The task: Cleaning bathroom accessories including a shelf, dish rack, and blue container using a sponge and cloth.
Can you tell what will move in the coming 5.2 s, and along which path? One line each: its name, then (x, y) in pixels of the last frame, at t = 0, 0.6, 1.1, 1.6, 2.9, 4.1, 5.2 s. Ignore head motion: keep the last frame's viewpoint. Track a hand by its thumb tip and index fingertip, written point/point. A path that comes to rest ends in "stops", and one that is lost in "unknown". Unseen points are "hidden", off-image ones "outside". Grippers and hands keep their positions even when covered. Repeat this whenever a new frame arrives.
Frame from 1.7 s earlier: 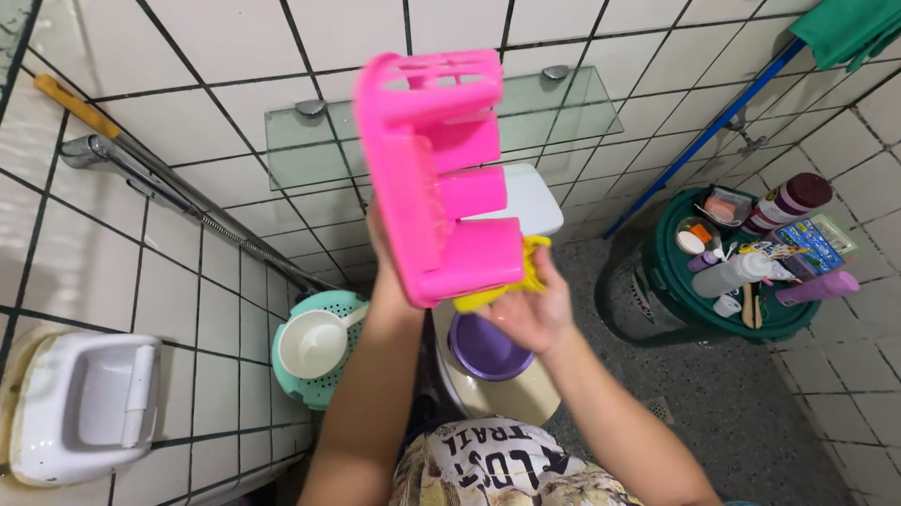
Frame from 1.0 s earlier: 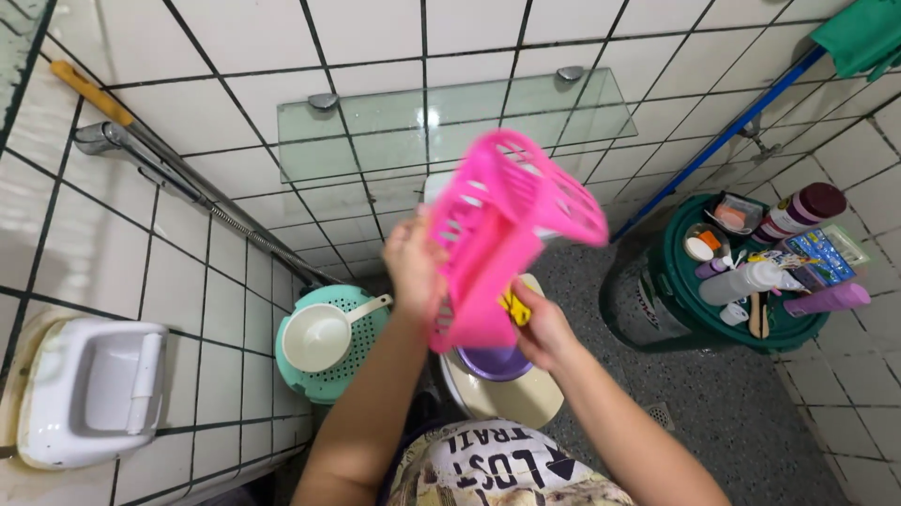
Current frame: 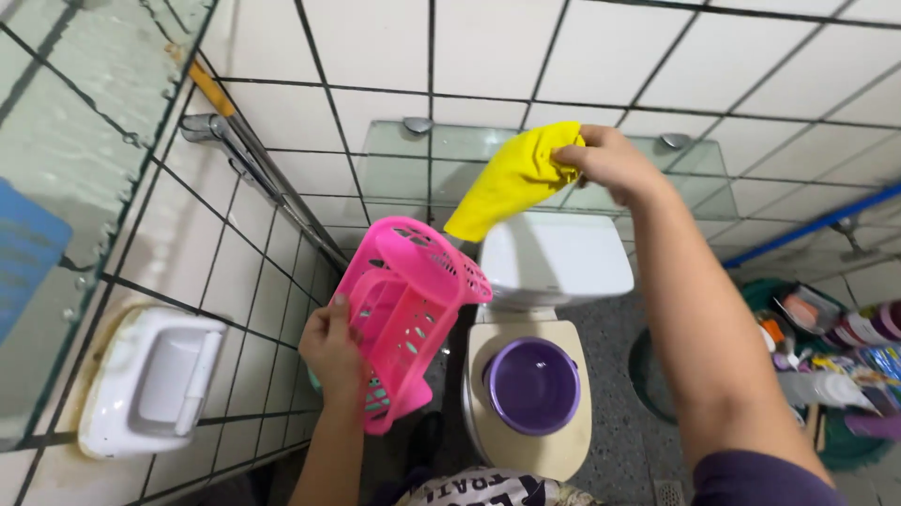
pink plastic dish rack: (404, 320) (380, 295) (452, 267) (459, 277) (503, 138) (545, 160) (545, 160)
yellow cloth: (518, 174) (418, 153) (697, 183) (703, 231) (575, 311) (577, 334) hidden
left hand: (338, 296)/(347, 315) (310, 291)/(317, 308) (376, 259)/(381, 278) (384, 262)/(389, 279) (523, 119)/(504, 122) (560, 356)/(576, 321) (698, 422)/(730, 420)
right hand: (564, 151)/(564, 144) (399, 195)/(399, 162) (670, 190)/(684, 165) (736, 219)/(729, 208) (564, 281)/(557, 290) (590, 357)/(592, 331) (660, 433)/(678, 446)

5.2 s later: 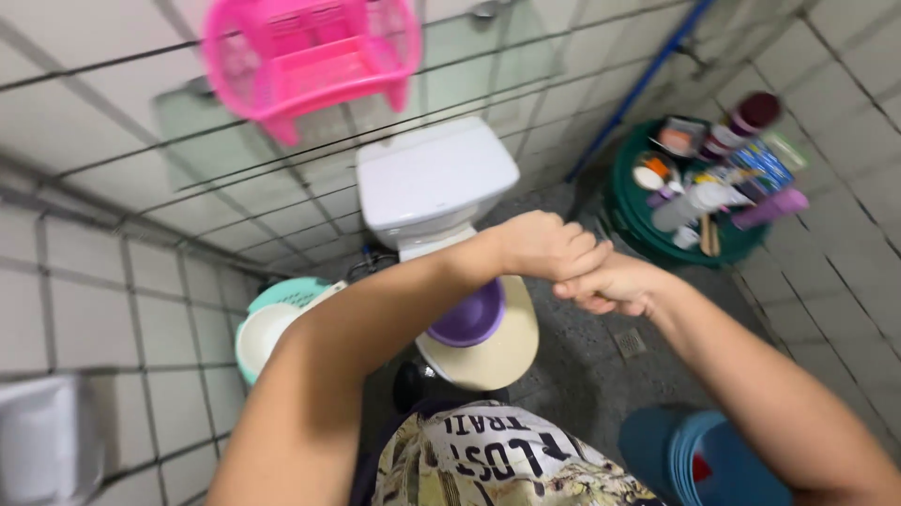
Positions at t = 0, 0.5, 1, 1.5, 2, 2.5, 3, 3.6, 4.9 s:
yellow cloth: hidden hidden (649, 239) (416, 237) (251, 263) (284, 180) (371, 184) (382, 207) (352, 226)
blue plastic basket: hidden hidden hidden outside outside outside (343, 158) (389, 259) (326, 173)
left hand: (581, 258)/(604, 243) (707, 264)/(705, 263) (650, 263)/(647, 227) (400, 261)/(389, 216) outside outside (329, 286)/(327, 266) (321, 286)/(291, 207) (314, 203)/(323, 191)
right hand: (559, 283)/(578, 286) (699, 277)/(716, 271) (652, 249)/(669, 226) (447, 231)/(424, 204) (228, 199)/(214, 222) (298, 153)/(249, 135) (340, 167)/(323, 169) (356, 239)/(364, 229) (337, 242)/(312, 200)

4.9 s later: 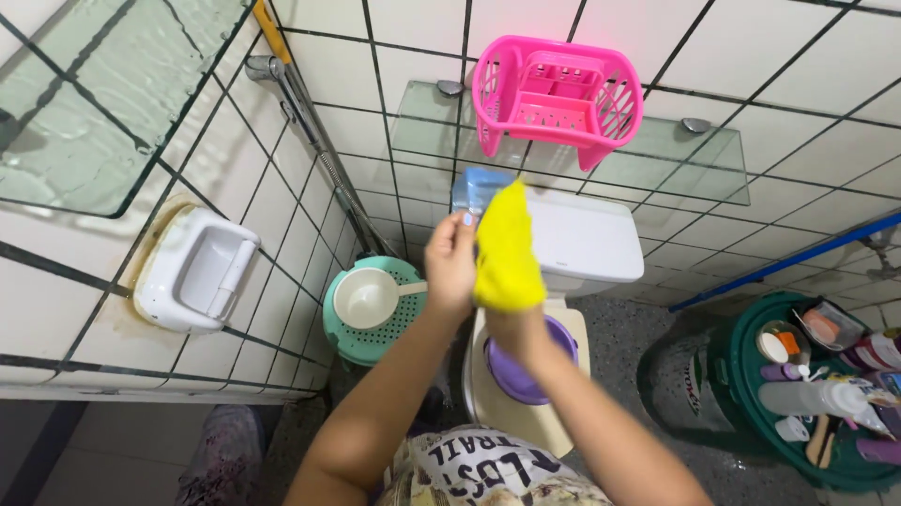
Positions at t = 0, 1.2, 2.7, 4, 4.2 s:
yellow cloth: (507, 253) (552, 226) (632, 235) (543, 255) (547, 234)
blue plastic basket: (476, 204) (499, 229) (514, 250) (524, 255) (532, 250)
left hand: (476, 222)/(485, 217) (438, 216)/(458, 219) (464, 246)/(448, 222) (478, 260)/(465, 220) (482, 260)/(470, 224)
right hand: (488, 258)/(492, 219) (556, 219)/(539, 215) (590, 251)/(603, 236) (506, 295)/(519, 287) (508, 283)/(528, 260)

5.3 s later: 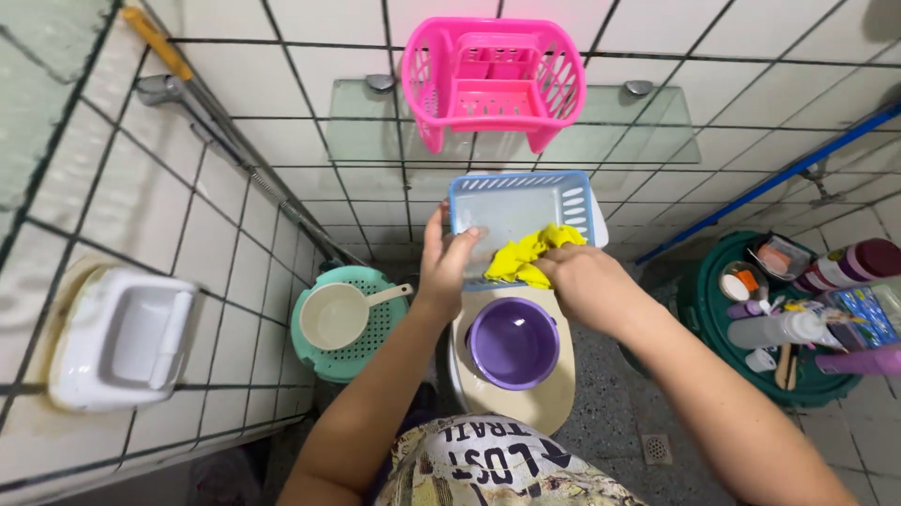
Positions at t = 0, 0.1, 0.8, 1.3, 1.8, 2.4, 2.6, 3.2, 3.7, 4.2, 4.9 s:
yellow cloth: (532, 256) (551, 249) (652, 114) (717, 167) (703, 283) (697, 380) (712, 381) outside (784, 498) (844, 500) outside
blue plastic basket: (521, 228) (537, 222) (639, 104) (637, 134) stops
left hand: (472, 231)/(456, 200) (486, 225)/(469, 197) (515, 270)/(497, 243) (681, 230)/(666, 117) (711, 262)/(729, 226) (682, 365)/(731, 358) (683, 379)/(725, 344) outside (763, 503)/(762, 492) outside (782, 493)/(808, 485)
right hand: (558, 287)/(541, 268) (572, 276)/(557, 260) (649, 140)/(650, 118) (785, 112)/(780, 85) (679, 315)/(714, 243) (660, 395)/(663, 390) (705, 390)/(734, 363) outside outside/(812, 475) (826, 493)/(837, 480) outside/(719, 503)

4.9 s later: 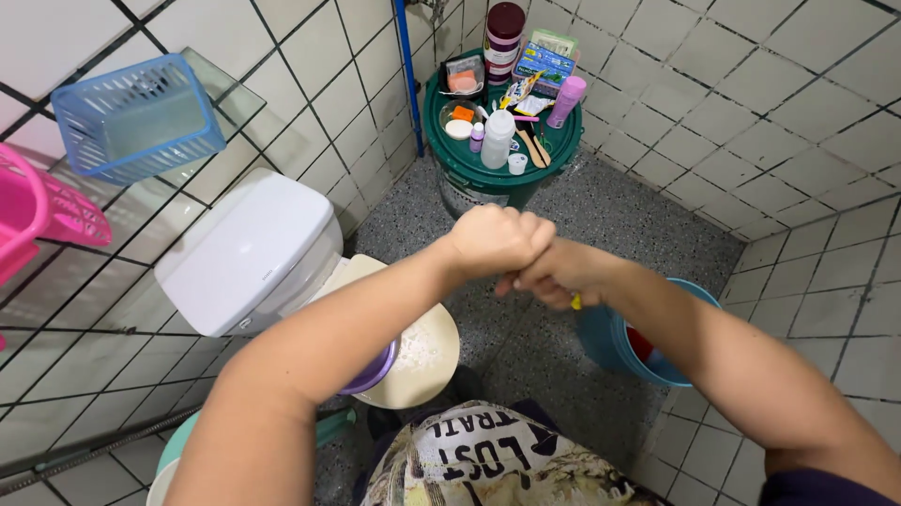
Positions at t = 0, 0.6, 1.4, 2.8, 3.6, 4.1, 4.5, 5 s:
yellow cloth: (576, 301) (530, 208) (482, 249) (312, 302) (330, 282) (297, 271) (299, 280) (282, 307)
blue plastic basket: (138, 119) (138, 119) (138, 119) (273, 262) (285, 300) (274, 303) (252, 285) (273, 284)
left hand: (525, 254)/(530, 233) (544, 222)/(534, 226) (354, 233)/(345, 203) (298, 326)/(305, 309) (309, 364)/(310, 342) (291, 368)/(295, 345) (274, 357)/(275, 335) (245, 283)/(224, 253)
right hand: (520, 293)/(508, 299) (528, 180)/(526, 171) (476, 265)/(488, 238) (290, 247)/(243, 217) (329, 301)/(313, 264) (309, 297)/(296, 274) (317, 344)/(294, 313) (302, 382)/(273, 322)

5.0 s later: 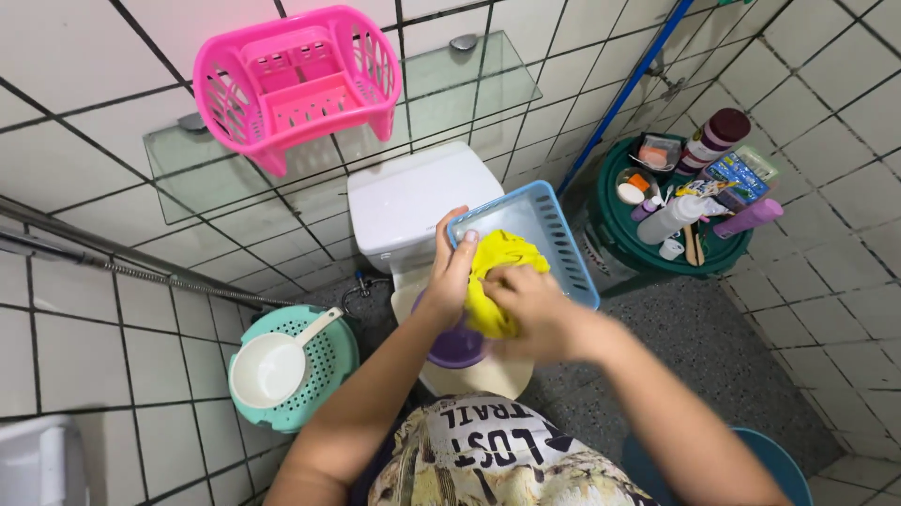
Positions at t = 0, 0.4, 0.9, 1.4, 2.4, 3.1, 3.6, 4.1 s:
yellow cloth: (500, 274) (521, 250) (514, 242) (509, 277) (501, 279) (500, 254) (546, 266) (508, 283)
blue plastic basket: (522, 253) (543, 273) (537, 266) (509, 246) (498, 255) (517, 241) (537, 202) (546, 217)
left hand: (475, 241)/(465, 210) (490, 258)/(480, 228) (480, 257)/(469, 228) (463, 262)/(442, 225) (445, 233)/(444, 204) (468, 223)/(456, 204) (524, 314)/(533, 303) (483, 265)/(489, 246)
right hand: (488, 340)/(483, 281) (500, 274)/(500, 262) (503, 260)/(504, 238) (525, 281)/(536, 281) (519, 354)/(533, 304) (485, 299)/(490, 282) (594, 213)/(558, 202) (572, 258)/(546, 230)

